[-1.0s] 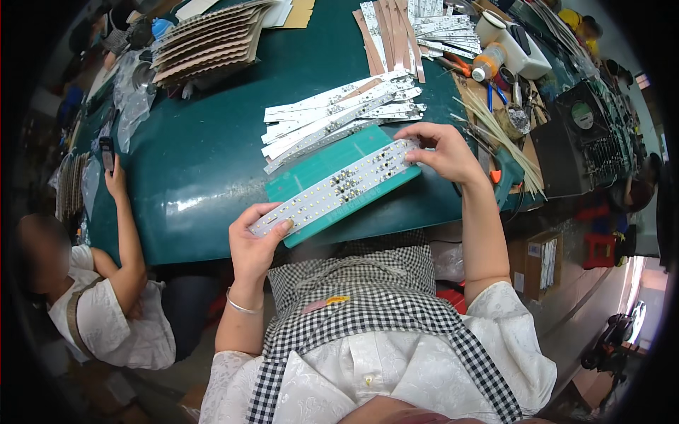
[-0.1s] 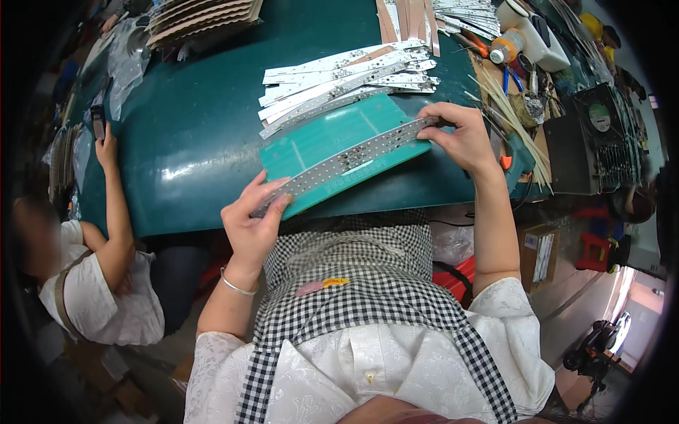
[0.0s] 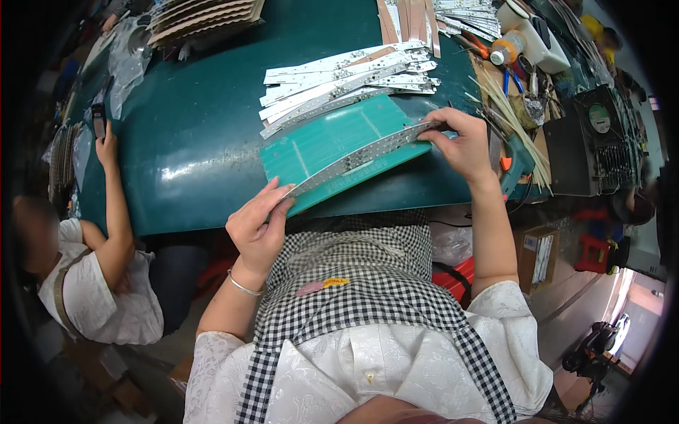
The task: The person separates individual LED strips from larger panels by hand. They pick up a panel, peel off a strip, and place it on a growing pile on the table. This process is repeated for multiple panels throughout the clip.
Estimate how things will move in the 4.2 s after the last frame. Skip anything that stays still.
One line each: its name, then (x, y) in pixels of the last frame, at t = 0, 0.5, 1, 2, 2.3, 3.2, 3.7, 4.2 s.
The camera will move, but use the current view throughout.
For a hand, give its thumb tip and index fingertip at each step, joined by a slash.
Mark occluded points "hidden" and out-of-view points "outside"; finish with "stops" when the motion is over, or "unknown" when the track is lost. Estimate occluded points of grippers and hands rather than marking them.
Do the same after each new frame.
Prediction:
white LED strip panel: (355, 160) (355, 168) (245, 86) (347, 159) (345, 161) (356, 162) (351, 104) (351, 61)
single narrow LED strip: hidden hidden (353, 144) (351, 167) hidden hidden hidden hidden
left hand: (287, 197)/(287, 188) (285, 201)/(293, 195) (216, 181)/(214, 168) (289, 192)/(287, 177) (282, 195)/(281, 182) (281, 198)/(289, 186) (263, 133)/(265, 121) (287, 102)/(283, 80)
right hand: (425, 134)/(427, 119) (433, 130)/(434, 127) (434, 111)/(432, 104) (422, 132)/(418, 118) (418, 129)/(417, 117) (425, 131)/(428, 129) (426, 86)/(427, 79) (416, 70)/(429, 49)

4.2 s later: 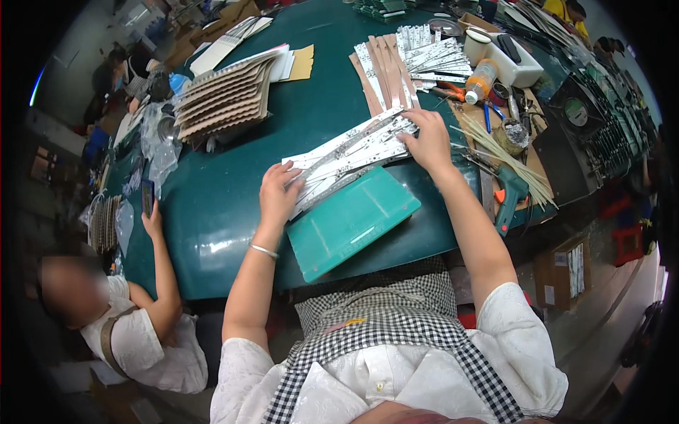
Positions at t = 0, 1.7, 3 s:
bunch of white LED strips: (350, 155) (282, 123) (325, 87)
left hand: (304, 185)/(298, 167) (295, 169)/(281, 145) (342, 101)/(312, 88)
right hand: (403, 136)/(409, 114) (372, 132)/(371, 122) (366, 153)/(362, 149)

